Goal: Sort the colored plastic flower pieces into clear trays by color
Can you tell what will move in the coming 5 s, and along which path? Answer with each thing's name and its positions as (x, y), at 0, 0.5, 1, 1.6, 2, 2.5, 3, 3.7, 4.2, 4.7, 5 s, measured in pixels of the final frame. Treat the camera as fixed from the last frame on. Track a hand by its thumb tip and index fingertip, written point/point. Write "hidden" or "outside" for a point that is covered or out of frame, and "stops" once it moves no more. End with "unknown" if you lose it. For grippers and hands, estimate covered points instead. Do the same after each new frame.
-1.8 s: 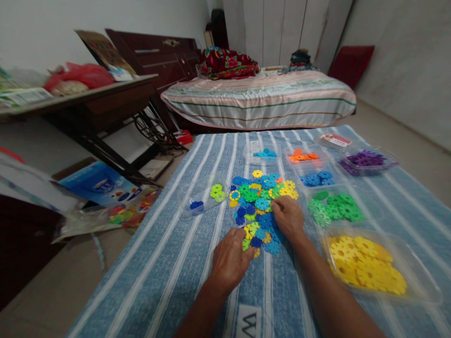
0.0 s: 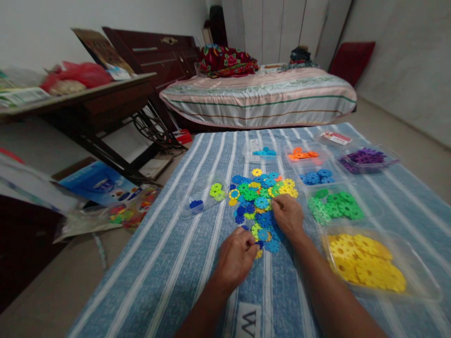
dark blue flower piece: (259, 244) (223, 214) (217, 211) stops
lime green flower piece: (249, 246) (249, 246) (249, 246) (249, 246) (250, 245) (251, 243) (252, 241) (250, 245) (226, 221) (217, 195) (217, 196)
left hand: (255, 246)/(254, 253) (219, 216)/(219, 221) (211, 212)/(214, 212) (238, 237)/(239, 244) (252, 247)/(246, 247) (255, 250)/(250, 246) (256, 249)/(253, 246) (253, 245)/(252, 246) (227, 217)/(227, 216) (214, 192)/(216, 192) (224, 193)/(224, 199)

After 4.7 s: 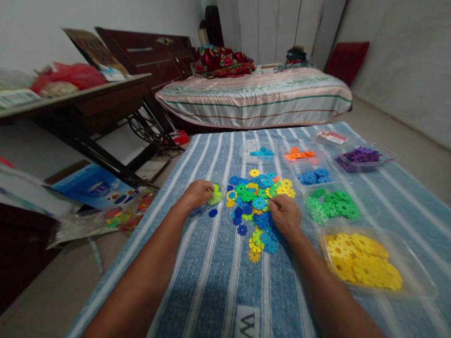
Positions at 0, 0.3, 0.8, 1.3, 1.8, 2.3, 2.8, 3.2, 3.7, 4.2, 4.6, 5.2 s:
lime green flower piece: (258, 235) (258, 235) (258, 234) (260, 245) (222, 205) (216, 197) stops
left hand: (211, 194)/(214, 194) (221, 195)/(221, 201) (261, 242)/(256, 238) (258, 244)/(251, 248) (220, 208)/(217, 212) (208, 191)/(209, 193) (249, 239)/(245, 241) (258, 254)/(254, 247) (256, 253)/(254, 255) (254, 245)/(246, 258) (330, 255)/(325, 244) (255, 261)/(254, 262)

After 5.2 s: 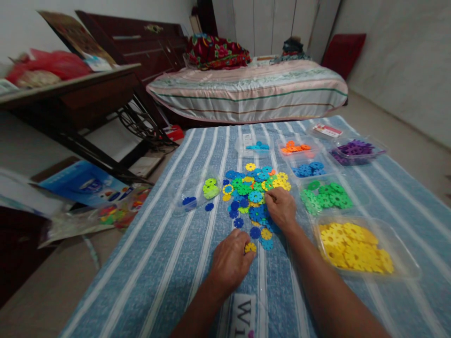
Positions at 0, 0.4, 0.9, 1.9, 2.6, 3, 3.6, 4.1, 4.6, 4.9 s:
small yellow flower piece: (250, 248) (263, 240) (263, 231) (256, 226) hidden hidden hidden hidden hidden hidden
small yellow flower piece: (266, 234) (266, 234) (265, 231) (256, 226) hidden hidden hidden hidden hidden hidden
dark blue flower piece: (255, 232) (255, 232) (255, 232) (255, 232) (255, 232) (256, 236) (251, 233) (238, 223) (232, 221) (185, 193)
light blue flower piece: (267, 243) (267, 243) (267, 243) (267, 243) (267, 243) (263, 251) (252, 252) stops
left hand: (251, 252)/(250, 253) (267, 243)/(265, 248) (265, 233)/(265, 233) (257, 229)/(254, 232) (248, 231)/(249, 233) (263, 243)/(260, 234) (248, 238)/(249, 233) (236, 228)/(236, 232) (231, 225)/(232, 228) (186, 195)/(191, 194)

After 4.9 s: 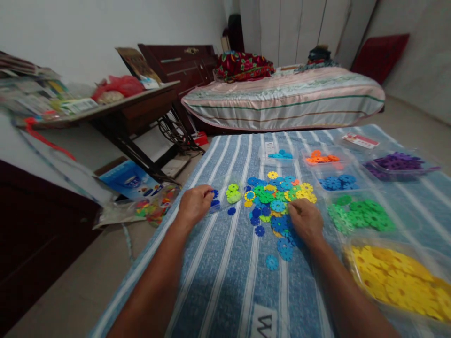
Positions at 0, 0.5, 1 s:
left hand: (213, 195)/(217, 195) (207, 197)/(211, 195) (245, 220)/(246, 225)

